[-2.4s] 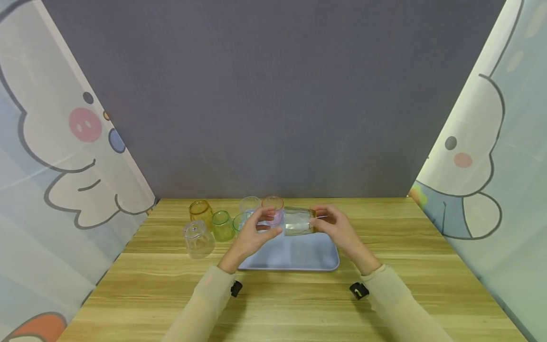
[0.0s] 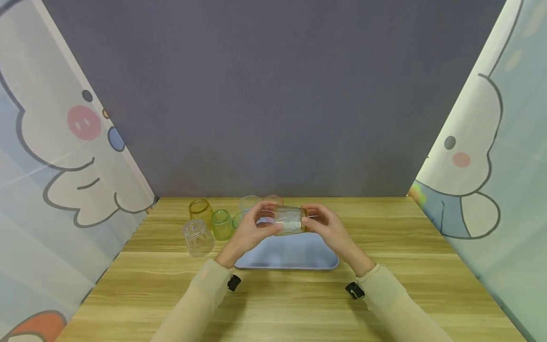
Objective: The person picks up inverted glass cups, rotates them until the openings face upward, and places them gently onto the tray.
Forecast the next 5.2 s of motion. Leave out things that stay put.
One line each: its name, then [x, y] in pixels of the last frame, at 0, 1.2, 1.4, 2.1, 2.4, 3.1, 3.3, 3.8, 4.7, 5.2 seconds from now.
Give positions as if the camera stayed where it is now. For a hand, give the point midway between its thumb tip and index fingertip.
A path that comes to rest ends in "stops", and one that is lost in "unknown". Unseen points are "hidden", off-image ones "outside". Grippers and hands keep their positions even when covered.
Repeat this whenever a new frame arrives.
pale amber glass cup: [289, 220] [285, 216] [284, 215] [279, 216] [276, 217] [273, 220] [273, 221] [272, 223] stops
left hand: [279, 217] [279, 214] [279, 214] [278, 216] [278, 217] [277, 221] [277, 223] [278, 223] [278, 226] [278, 228]
right hand: [303, 216] [307, 233] [306, 237] [308, 255] [310, 259] [315, 271] [316, 274] stops

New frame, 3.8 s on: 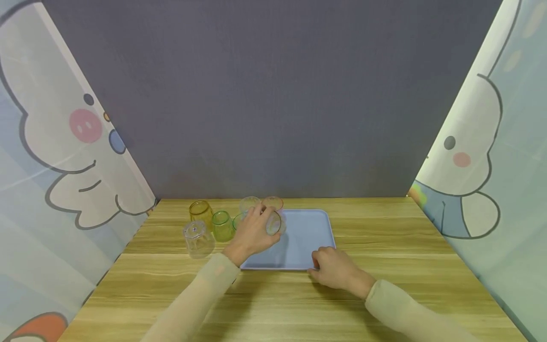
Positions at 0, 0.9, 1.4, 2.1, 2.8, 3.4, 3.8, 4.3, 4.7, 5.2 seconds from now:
left hand: [278, 224] [277, 227] [277, 229] [278, 226] [277, 225] [276, 226] [276, 227] [275, 229] [273, 230] [267, 229]

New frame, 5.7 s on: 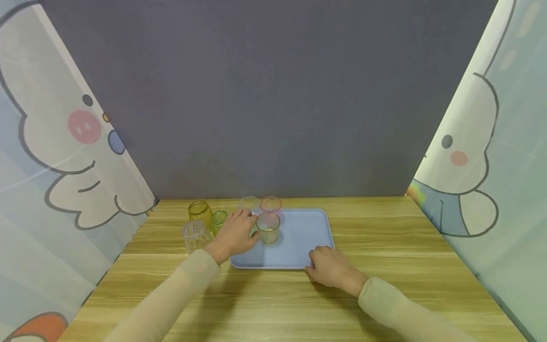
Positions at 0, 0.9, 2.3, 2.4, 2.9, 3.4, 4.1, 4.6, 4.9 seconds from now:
left hand: [255, 230] [224, 229] [198, 229] [199, 228] [199, 229] [198, 231] stops

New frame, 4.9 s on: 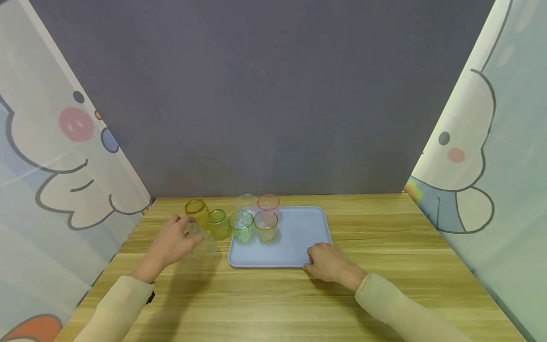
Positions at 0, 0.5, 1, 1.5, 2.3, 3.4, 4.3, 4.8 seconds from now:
clear faceted glass tumbler: [202, 240] [205, 238] [211, 241] [221, 244] [235, 244] [250, 238] [255, 229] [263, 226]
left hand: [193, 233] [196, 229] [207, 233] [215, 240] [224, 238] [234, 230] [239, 221] [247, 218]
right hand: [310, 273] [311, 273] [311, 273] [311, 272] [300, 258] [297, 241] [299, 226] [299, 220]

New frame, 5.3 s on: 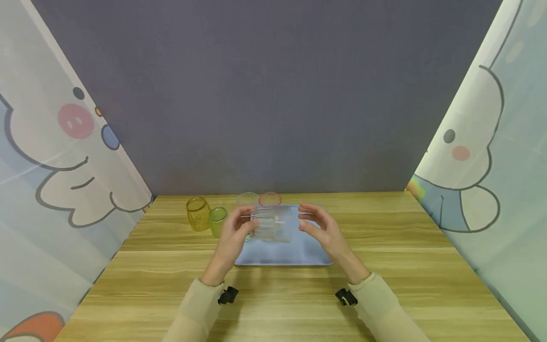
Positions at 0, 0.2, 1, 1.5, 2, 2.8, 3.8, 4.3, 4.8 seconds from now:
clear faceted glass tumbler: [271, 225] [274, 224] [278, 225] [279, 227] [280, 228] [281, 224] [284, 224] [287, 220] [287, 218]
left hand: [254, 217] [257, 217] [263, 220] [264, 221] [265, 221] [258, 218] [231, 205] [225, 208] [223, 210]

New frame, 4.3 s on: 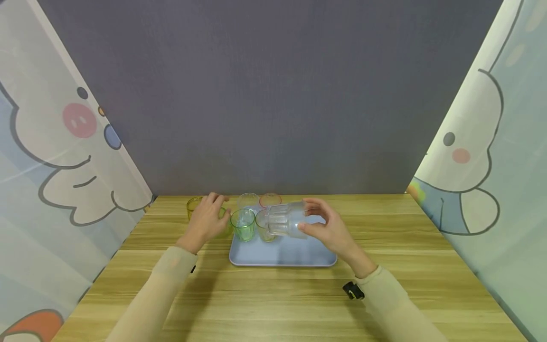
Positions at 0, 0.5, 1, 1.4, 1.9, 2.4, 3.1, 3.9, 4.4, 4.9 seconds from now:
clear faceted glass tumbler: [287, 220] [287, 218] [288, 217] [289, 218] [293, 216] [297, 214] [298, 206] [298, 199] stops
right hand: [301, 215] [299, 212] [294, 214] [293, 214] [296, 213] [297, 211] [296, 204] [295, 196] stops

